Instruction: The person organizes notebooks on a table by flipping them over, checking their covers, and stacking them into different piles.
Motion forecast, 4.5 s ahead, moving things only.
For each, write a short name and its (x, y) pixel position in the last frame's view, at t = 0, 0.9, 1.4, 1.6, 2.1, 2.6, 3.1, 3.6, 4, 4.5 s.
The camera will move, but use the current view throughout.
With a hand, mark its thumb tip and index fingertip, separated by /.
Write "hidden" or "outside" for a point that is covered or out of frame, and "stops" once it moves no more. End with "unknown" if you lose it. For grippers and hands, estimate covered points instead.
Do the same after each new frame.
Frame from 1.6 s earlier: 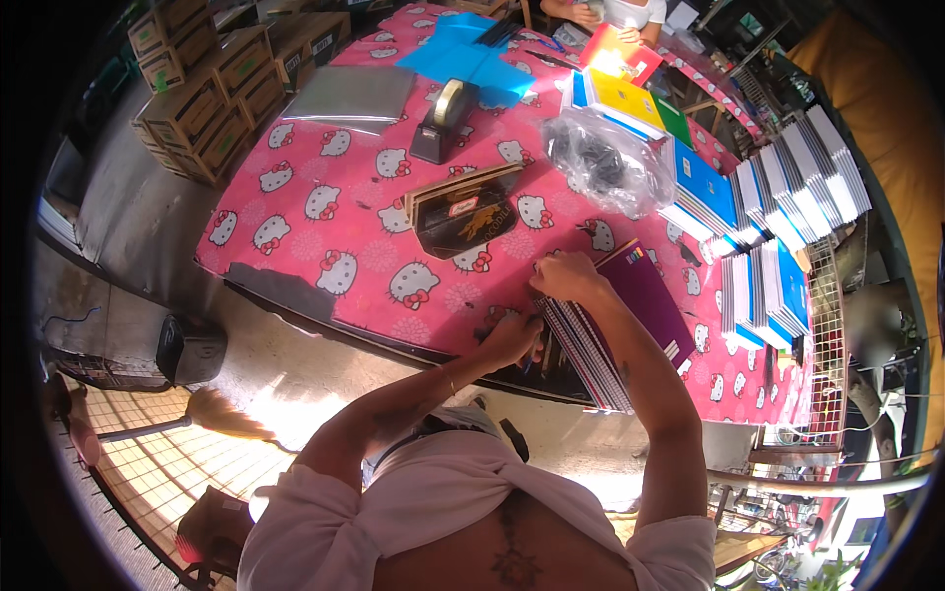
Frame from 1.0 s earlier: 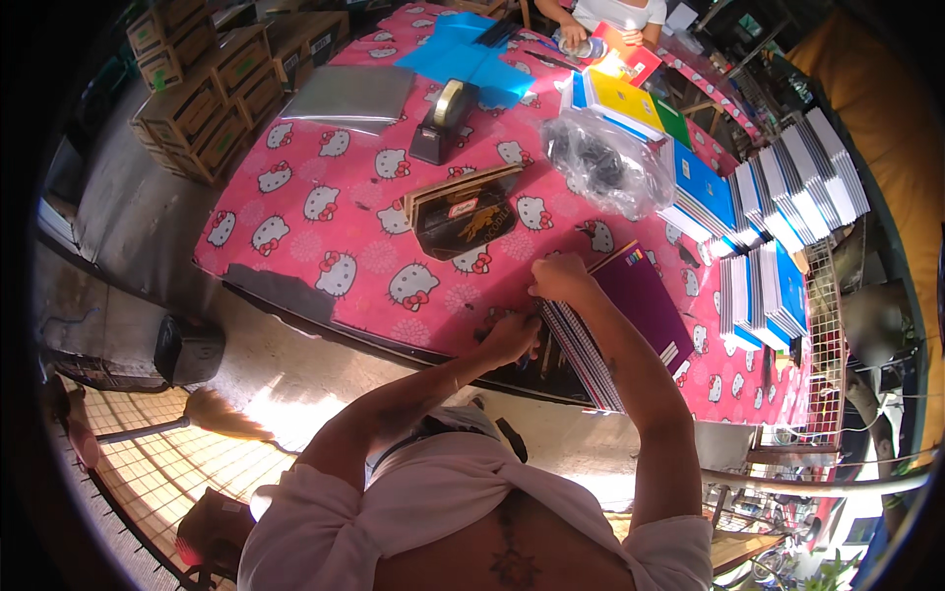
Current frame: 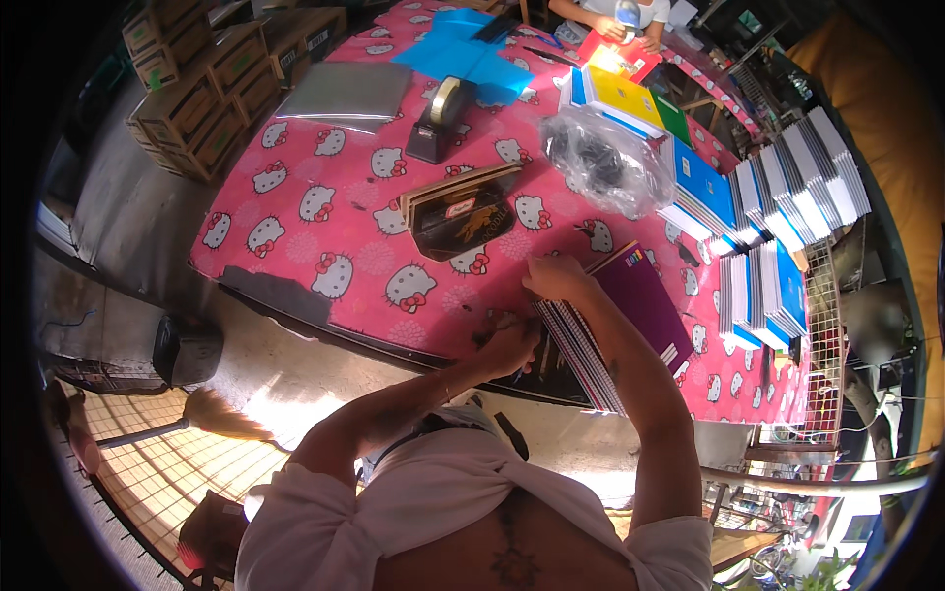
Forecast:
blue-handled pliers: (526, 358) (524, 352) (525, 351) (523, 353) (524, 343) (503, 299) (503, 299) (503, 299) (512, 320) (540, 332)
left hand: (536, 330)/(535, 338) (534, 319)/(533, 325) (533, 314)/(532, 329) (533, 320)/(531, 335) (535, 315)/(533, 330) (576, 235)/(580, 206) (555, 172)/(554, 159) (494, 317)/(505, 286) (500, 311)/(505, 308) (531, 309)/(538, 319)
right hand: (527, 285)/(536, 271) (529, 295)/(536, 286) (527, 293)/(533, 285) (524, 291)/(533, 284) (521, 293)/(528, 284) (655, 151)/(664, 154) (623, 137)/(617, 140) (644, 240)/(650, 211) (554, 317)/(558, 281) (562, 308)/(559, 283)

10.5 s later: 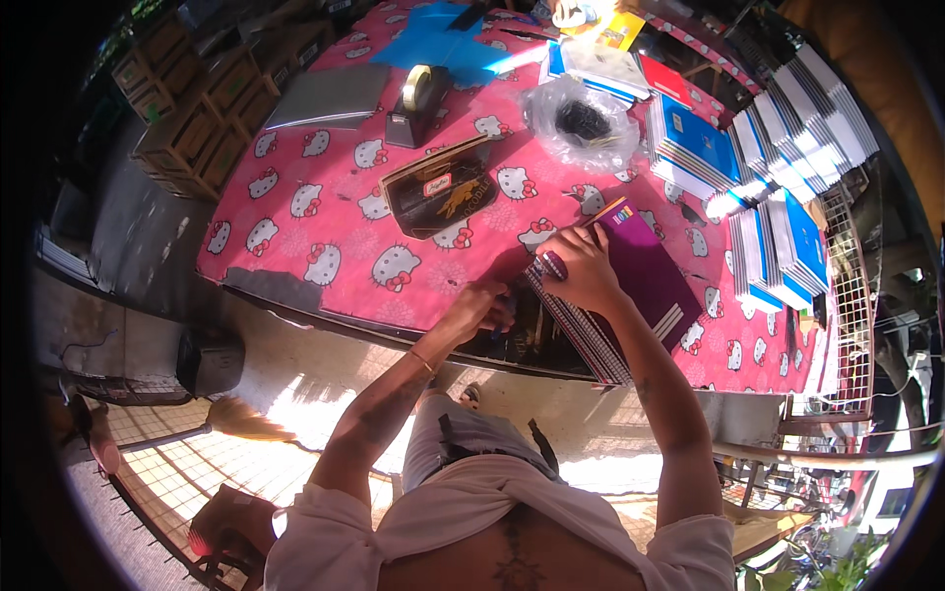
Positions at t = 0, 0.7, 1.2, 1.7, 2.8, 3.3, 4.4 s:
stack of spiral notebooks with purple cover: (623, 290) (624, 288) (607, 289) (611, 300) (641, 265) (644, 264) (636, 261)
blue-handled pliers: (503, 318) (498, 310) (462, 275) (440, 270) (444, 257) (551, 299) (557, 300)
left hand: (499, 287)/(509, 294) (500, 283)/(504, 294) (475, 286)/(474, 266) (561, 290)/(545, 285) (446, 280)/(441, 244) (565, 273)/(567, 278) (567, 265)/(572, 277)
right hand: (551, 280)/(546, 253) (546, 282)/(542, 252) (608, 216)/(608, 192) (666, 327)/(653, 334) (580, 287)/(575, 273) (556, 239)/(552, 226) (554, 236)/(548, 227)

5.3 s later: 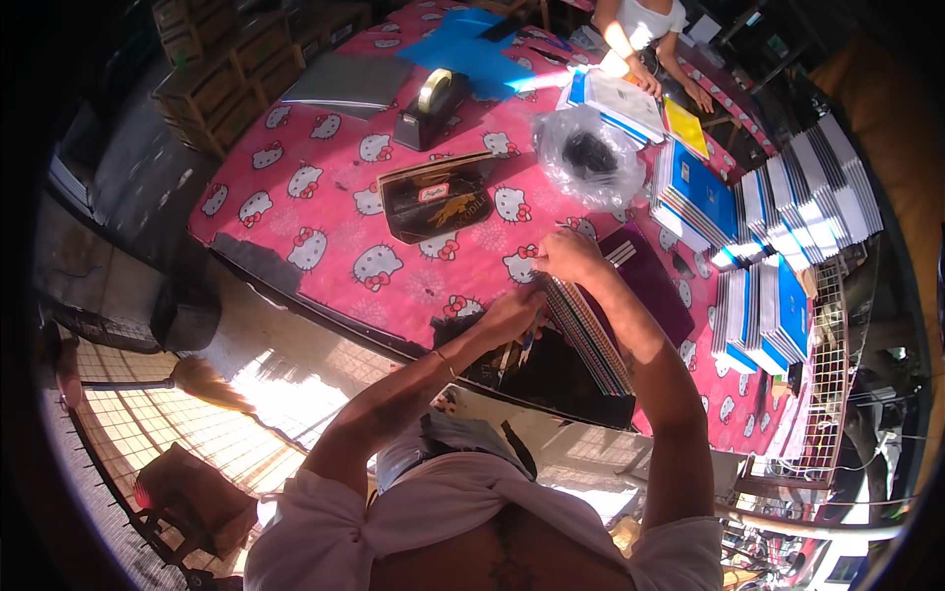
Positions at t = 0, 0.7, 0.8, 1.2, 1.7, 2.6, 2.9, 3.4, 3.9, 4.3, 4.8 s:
left hand: (543, 294)/(546, 305) (548, 290)/(549, 308) (549, 290)/(550, 307) (544, 299)/(546, 311) (545, 308)/(547, 318) (545, 299)/(547, 312) (544, 311)/(546, 315) (543, 314)/(547, 305) (544, 305)/(549, 298) stops
right hand: (536, 263)/(545, 255) (534, 264)/(547, 255) (533, 265)/(547, 255) (535, 273)/(544, 262) (535, 260)/(543, 253) (533, 274)/(542, 260) (531, 267)/(541, 261) (535, 268)/(540, 261) (533, 275)/(533, 264) stops

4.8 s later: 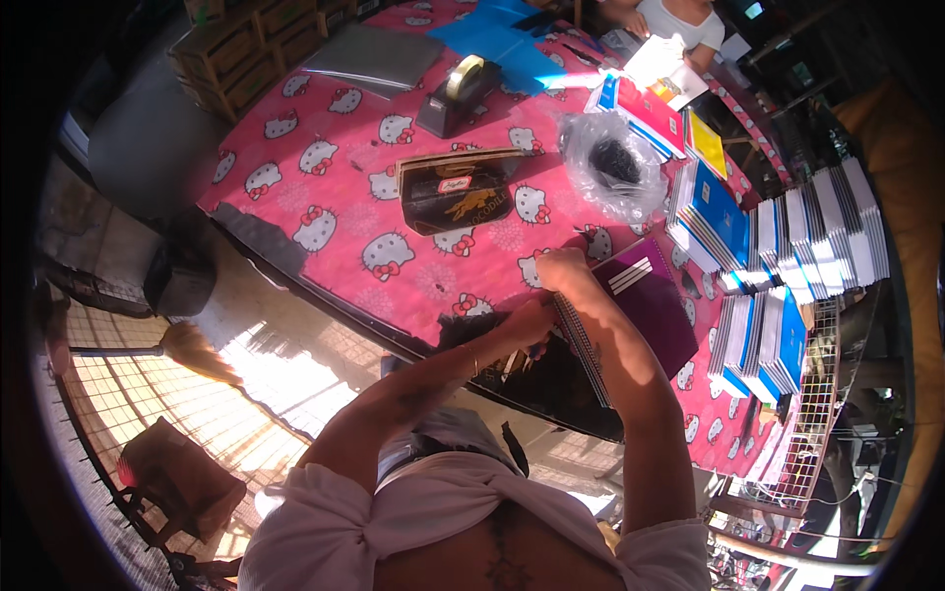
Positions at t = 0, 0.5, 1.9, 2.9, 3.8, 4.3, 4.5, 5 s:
stack of spiral notebooks with purple cover: (628, 315) (635, 318) (645, 326) stops
blue-handled pliers: (532, 352) (538, 349) (540, 318) (532, 316) (530, 325) (526, 324) (529, 335) (528, 343)
left hand: (557, 311)/(562, 311) (561, 313)/(563, 321) (537, 303)/(542, 308) (538, 303)/(540, 307) (535, 300)/(540, 307) (533, 305)/(535, 309) (535, 301)/(538, 312) (535, 309)/(537, 316)
right hand: (546, 273)/(544, 270) (543, 276)/(542, 271) (570, 309)/(574, 270) stops

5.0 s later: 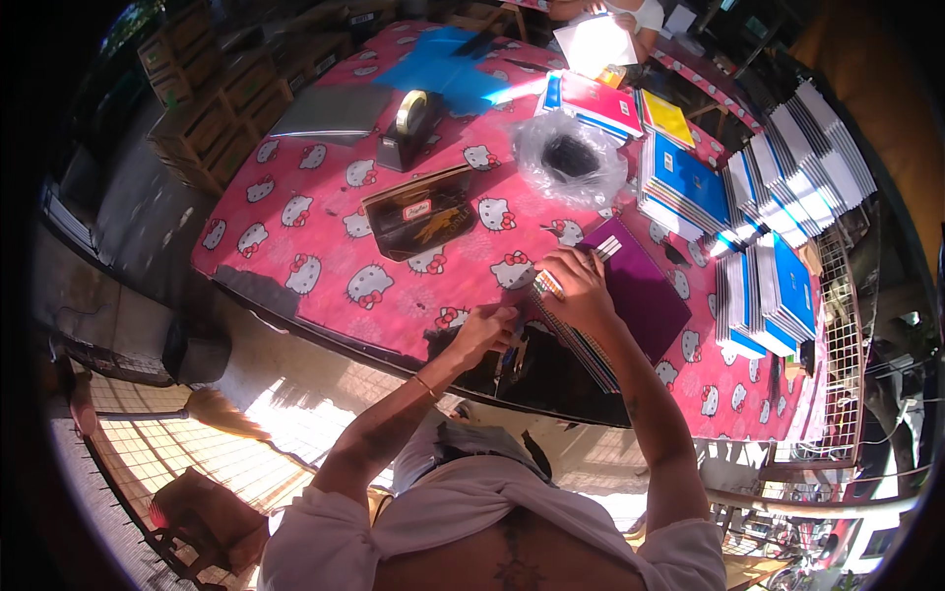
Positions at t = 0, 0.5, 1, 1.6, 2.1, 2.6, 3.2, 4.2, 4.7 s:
blue-handled pliers: (514, 343) (512, 325) (516, 321) (519, 315) (516, 315) (517, 321) (510, 335) (512, 333) (518, 309)

